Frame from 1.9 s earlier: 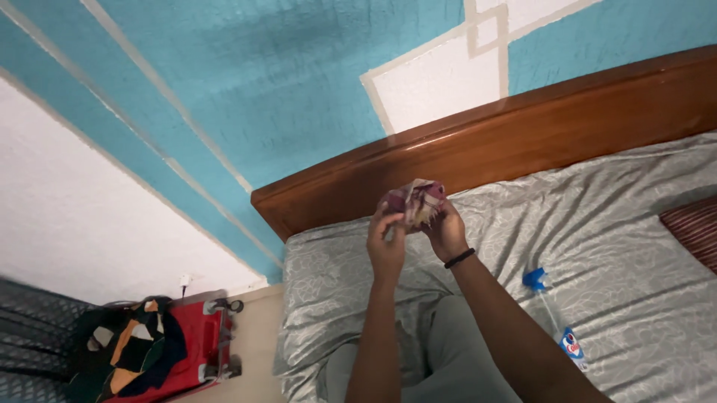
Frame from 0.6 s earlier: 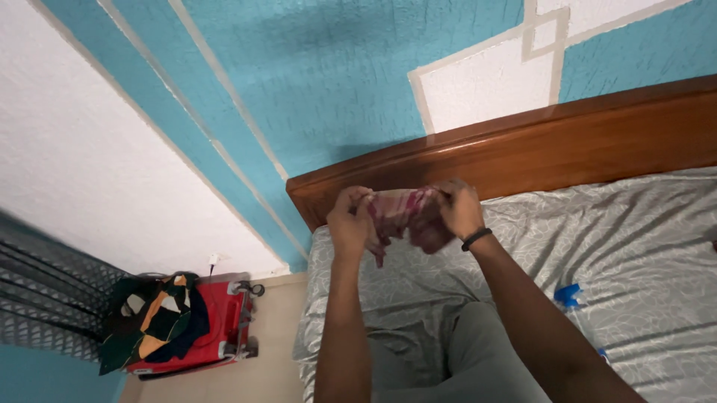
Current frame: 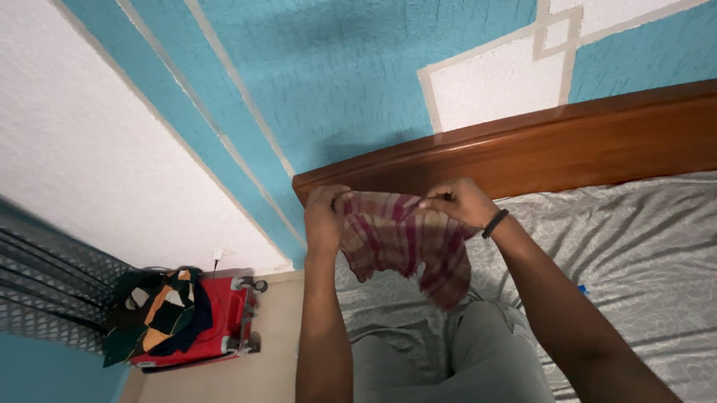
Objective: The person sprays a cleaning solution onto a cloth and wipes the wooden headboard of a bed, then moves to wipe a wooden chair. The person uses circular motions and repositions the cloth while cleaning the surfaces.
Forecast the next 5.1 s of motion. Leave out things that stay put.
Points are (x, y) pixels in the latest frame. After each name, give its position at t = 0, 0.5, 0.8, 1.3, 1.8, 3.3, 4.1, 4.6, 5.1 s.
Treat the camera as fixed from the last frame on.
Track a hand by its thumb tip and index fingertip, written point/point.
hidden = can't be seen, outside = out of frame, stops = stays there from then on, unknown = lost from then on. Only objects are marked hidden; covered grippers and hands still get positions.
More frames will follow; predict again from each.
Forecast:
maroon plaid cloth: (406, 237) (400, 218) (415, 213) (412, 204) (409, 220) (399, 213) (422, 243) (436, 214) (462, 200)
left hand: (346, 195)/(345, 190) (358, 199)/(354, 199) (408, 220)/(403, 219) (427, 223)/(420, 219) (383, 238)/(368, 217) (373, 187)/(372, 187) (402, 257)/(403, 248) (430, 215)/(425, 203) (478, 215)/(468, 197)
right hand: (423, 204)/(422, 202) (416, 181)/(419, 195) (419, 178)/(411, 186) (416, 184)/(409, 191) (421, 198)/(413, 184) (434, 207)/(424, 193) (434, 233)/(430, 219) (449, 218)/(444, 201) (478, 229)/(472, 206)

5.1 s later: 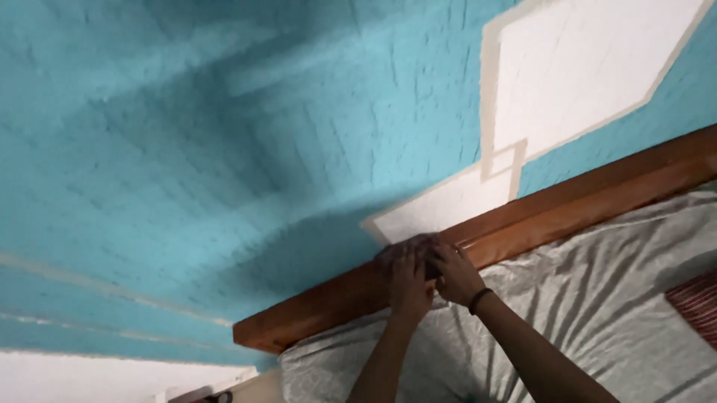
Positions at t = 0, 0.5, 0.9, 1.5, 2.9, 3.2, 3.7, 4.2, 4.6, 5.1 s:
maroon plaid cloth: (412, 251) (419, 254) (453, 251) (436, 250) (406, 263) (398, 253) (426, 237) (436, 234) (339, 241) (307, 264)
left hand: (435, 269)/(418, 248) (432, 278)/(419, 247) (451, 259)/(448, 247) (436, 267)/(434, 249) (404, 271)/(399, 252) (408, 269)/(404, 250) (423, 253)/(422, 232) (430, 251)/(430, 237) (330, 259)/(329, 244) (309, 278)/(306, 260)
right hand: (438, 278)/(425, 253) (429, 264)/(422, 256) (459, 257)/(458, 252) (437, 259)/(434, 249) (405, 273)/(408, 268) (402, 272)/(395, 257) (427, 255)/(423, 241) (434, 252)/(428, 234) (342, 261)/(333, 245) (319, 286)/(311, 269)

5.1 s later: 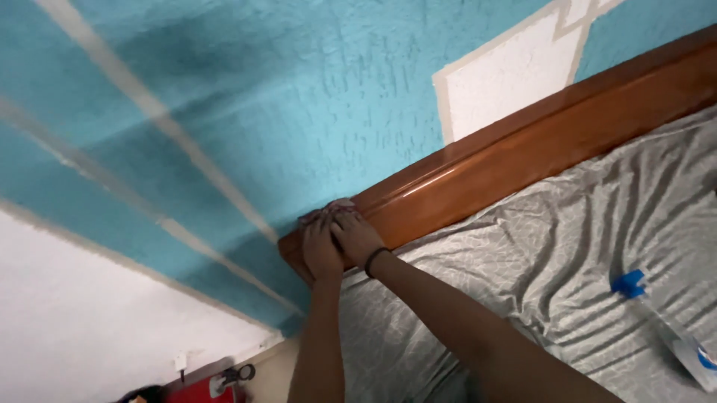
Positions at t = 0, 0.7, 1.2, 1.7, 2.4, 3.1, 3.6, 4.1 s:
maroon plaid cloth: (328, 214) (462, 149) (481, 141) (411, 163) (301, 221) (291, 231) (376, 186) (458, 157)
left hand: (331, 226)/(328, 210) (462, 165)/(464, 149) (479, 156)/(480, 141) (405, 184)/(405, 171) (294, 232)/(294, 223) (290, 242)/(287, 229) (380, 202)/(379, 187) (463, 177)/(463, 158)
right hand: (339, 236)/(332, 221) (473, 171)/(467, 152) (493, 153)/(487, 144) (417, 181)/(409, 166) (310, 231)/(300, 220) (304, 243)/(293, 231) (393, 203)/(384, 188) (472, 180)/(469, 160)

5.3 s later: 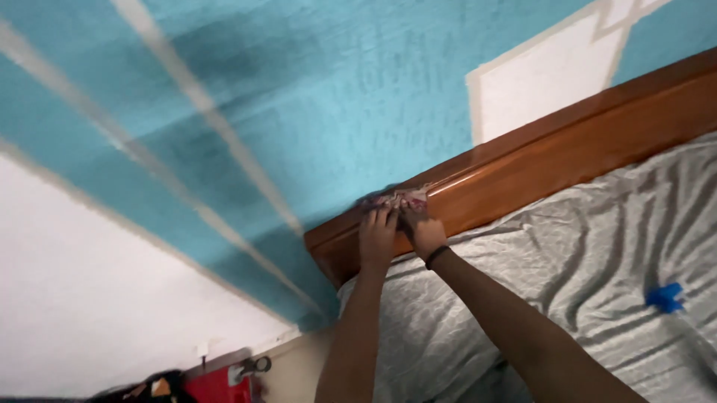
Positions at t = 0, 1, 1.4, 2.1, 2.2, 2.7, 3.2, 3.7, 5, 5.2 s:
maroon plaid cloth: (395, 201) (320, 240) (368, 213) (494, 157) (505, 150) (468, 156) (347, 201) (280, 234) (306, 291) (314, 276)
left hand: (392, 223)/(395, 206) (322, 258)/(320, 246) (367, 237)/(370, 223) (497, 184)/(500, 163) (505, 181)/(507, 152) (460, 178)/(461, 158) (345, 219)/(344, 200) (283, 253)/(270, 237) (298, 292)/(311, 280) (306, 277)/(312, 266)
right hand: (404, 225)/(401, 205) (339, 259)/(330, 245) (386, 238)/(376, 223) (509, 186)/(505, 166) (517, 180)/(514, 158) (469, 181)/(468, 157) (361, 224)/(351, 203) (295, 250)/(283, 238) (315, 302)/(309, 298) (327, 288)/(320, 282)

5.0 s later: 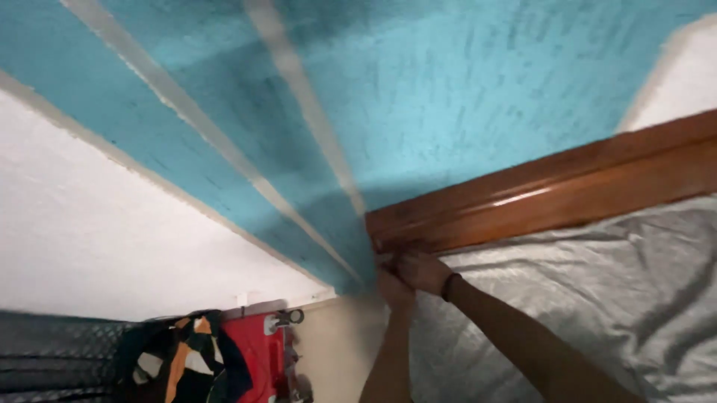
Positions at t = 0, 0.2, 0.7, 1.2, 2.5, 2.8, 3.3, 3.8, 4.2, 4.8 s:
maroon plaid cloth: (391, 261) (409, 249) (510, 232) (639, 233) (603, 227) (530, 226) (475, 248) (560, 212) (550, 227) (522, 248)
left hand: (382, 260)/(396, 250) (402, 250)/(409, 238) (513, 243)/(509, 232) (638, 247)/(630, 229) (584, 248)/(594, 228) (516, 242)/(509, 229) (465, 253)/(457, 249) (549, 236)/(558, 217) (539, 242)/(542, 235) (510, 260)/(510, 254)
right hand: (402, 274)/(394, 269) (422, 264)/(413, 256) (519, 252)/(509, 234) (652, 258)/(653, 241) (590, 254)/(593, 242) (515, 250)/(514, 236) (483, 277)/(477, 260) (567, 243)/(562, 232) (549, 251)/(547, 237) (515, 271)/(513, 257)

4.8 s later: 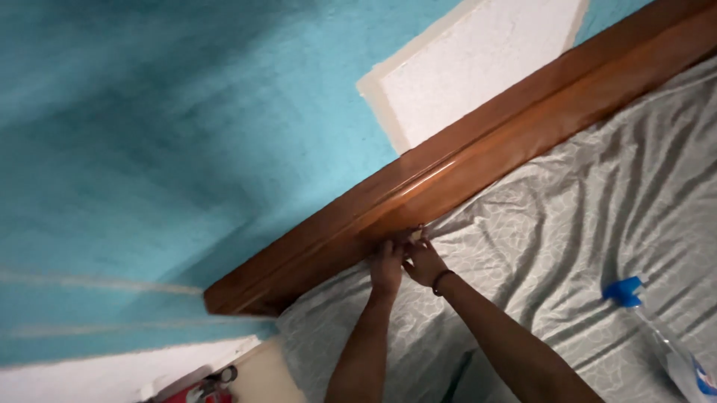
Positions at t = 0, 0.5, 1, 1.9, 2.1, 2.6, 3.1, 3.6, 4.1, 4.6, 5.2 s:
maroon plaid cloth: (408, 240) (310, 288) (296, 288) (344, 267) (404, 240) (488, 206) (469, 217) (391, 272) (334, 294) (353, 285) (578, 296)
left hand: (400, 254)/(400, 247) (306, 299)/(306, 292) (297, 296)/(295, 282) (342, 273)/(338, 270) (395, 246)/(391, 249) (495, 222)/(500, 215) (471, 232)/(475, 226) (387, 288)/(386, 282) (336, 304)/(332, 295) (350, 292)/(347, 288) (561, 300)/(559, 271)
right hand: (404, 265)/(401, 251) (320, 310)/(307, 299) (310, 310)/(300, 307) (353, 287)/(343, 262) (412, 263)/(400, 239) (493, 233)/(504, 207) (472, 238)/(476, 209) (399, 281)/(391, 269) (346, 303)/(338, 297) (362, 295)/(353, 280) (677, 316)/(662, 292)

